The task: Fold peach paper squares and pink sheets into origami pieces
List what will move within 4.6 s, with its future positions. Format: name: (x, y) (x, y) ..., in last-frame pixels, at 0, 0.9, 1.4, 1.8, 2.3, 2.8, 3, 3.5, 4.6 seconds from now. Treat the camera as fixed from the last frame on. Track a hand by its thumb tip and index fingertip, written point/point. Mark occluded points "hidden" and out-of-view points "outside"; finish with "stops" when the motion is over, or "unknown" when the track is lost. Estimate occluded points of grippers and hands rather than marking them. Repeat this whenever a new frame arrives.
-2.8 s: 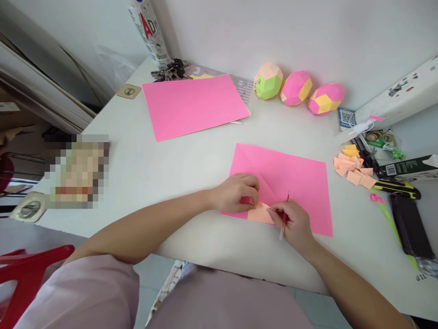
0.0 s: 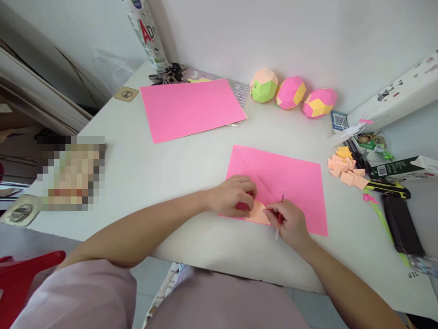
red pen: (280, 218) (279, 218) (278, 218) (278, 218) (279, 218) (279, 218) (279, 219) (279, 219) (314, 235)
left hand: (248, 214)/(246, 212) (246, 211)/(248, 223) (251, 213)/(252, 222) (252, 214)/(252, 222) (249, 215)/(260, 221) (253, 217)/(260, 223) (254, 218)/(260, 222) (254, 218)/(260, 222) (251, 223)/(267, 224)
right hand: (266, 208)/(268, 214) (267, 208)/(268, 213) (268, 209)/(267, 213) (267, 209)/(268, 213) (268, 209)/(266, 213) (269, 209)/(266, 213) (269, 209)/(267, 213) (268, 209)/(268, 213) (304, 219)/(281, 221)

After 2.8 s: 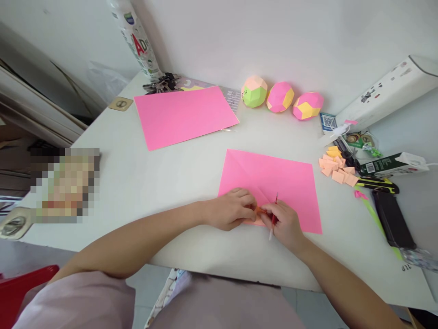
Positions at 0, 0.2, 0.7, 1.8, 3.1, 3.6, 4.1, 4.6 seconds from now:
red pen: (273, 218) (274, 219) (274, 219) (306, 233) (291, 239) stops
right hand: (264, 210)/(261, 213) (264, 210)/(261, 213) (263, 210)/(262, 213) (296, 217)/(275, 221) (275, 227)/(277, 235) (275, 229)/(278, 235) (275, 228)/(278, 235) (275, 231)/(280, 238)

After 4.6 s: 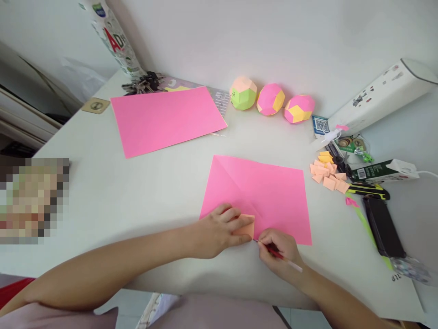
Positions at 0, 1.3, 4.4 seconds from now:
peach paper square: (246, 227) (235, 212) (244, 222)
red pen: (277, 255) (316, 210) (267, 226)
pink paper sheet: (257, 197) (258, 197) (281, 162)
left hand: (234, 239)/(249, 238) (226, 212)/(229, 209) unknown
right hand: (262, 245)/(266, 254) (302, 208)/(305, 195) (257, 222)/(252, 222)

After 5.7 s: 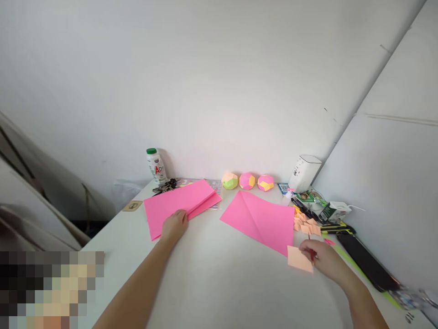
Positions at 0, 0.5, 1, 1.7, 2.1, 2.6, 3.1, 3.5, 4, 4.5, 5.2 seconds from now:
peach paper square: (300, 259) (316, 257) stops
red pen: (311, 254) (284, 268) (281, 278) (276, 294) (274, 273) (268, 277) (269, 274) stops
pink paper sheet: (179, 206) (206, 238) (246, 271) (254, 293) (254, 288) (254, 293) (250, 286) (249, 282) stops
left hand: (191, 219)/(188, 213) (215, 259)/(222, 259) (224, 326)/(227, 308) (219, 296)/(222, 301) outside/(246, 299) outside/(247, 301) outside/(239, 289) outside/(234, 289) outside/(234, 288) stops
right hand: (311, 259)/(305, 261) (273, 266)/(272, 244) unknown

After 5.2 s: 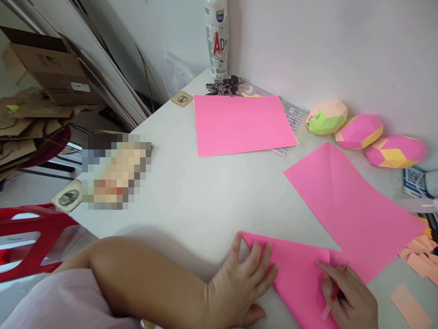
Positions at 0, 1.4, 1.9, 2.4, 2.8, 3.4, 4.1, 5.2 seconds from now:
red pen: (335, 292) (332, 304) (334, 303) (335, 301) (334, 301) (332, 300) stops
pink paper sheet: (298, 276) (297, 286) (296, 287) (298, 286) (298, 286) (300, 289) (306, 295) (307, 299)
left hand: (270, 314)/(278, 266) (266, 316)/(272, 268) (260, 316)/(268, 268) (260, 315)/(268, 268) (260, 316)/(267, 268) (261, 316)/(267, 265) (257, 300)/(250, 246) (259, 301)/(259, 256)
right hand: (329, 278)/(316, 264) (339, 293)/(322, 260) (339, 294)/(323, 260) (340, 294)/(328, 257) (338, 294)/(327, 257) (337, 294)/(327, 255) (342, 294)/(322, 257) (343, 292)/(319, 258)

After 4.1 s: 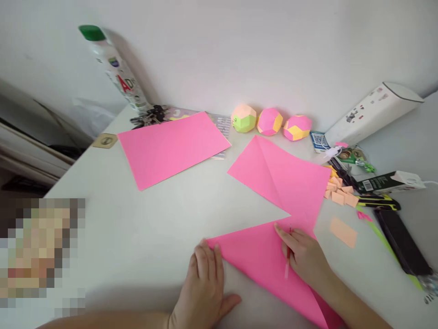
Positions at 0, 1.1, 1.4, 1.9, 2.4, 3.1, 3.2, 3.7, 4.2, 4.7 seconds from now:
red pen: (288, 254) (287, 252) (286, 254) (281, 254) (278, 252) stops
pink paper sheet: (270, 261) (271, 264) (267, 261) (266, 261) (262, 258) (262, 258) (264, 259) (270, 264) (272, 266) (265, 260)
left hand: (238, 291)/(217, 246) (239, 291)/(227, 251) (240, 298)/(238, 262) outside/(255, 286) outside/(289, 323) outside outside/(289, 326) (211, 273)/(205, 238) (238, 306)/(238, 261) outside/(291, 317)
right hand: (296, 244)/(272, 224) (295, 242)/(270, 226) (293, 244)/(270, 226) (285, 244)/(271, 226) (280, 244)/(269, 229) (279, 245)/(269, 231) (280, 244)/(270, 232) (286, 243)/(270, 229) (286, 243)/(270, 227) (279, 239)/(270, 229)

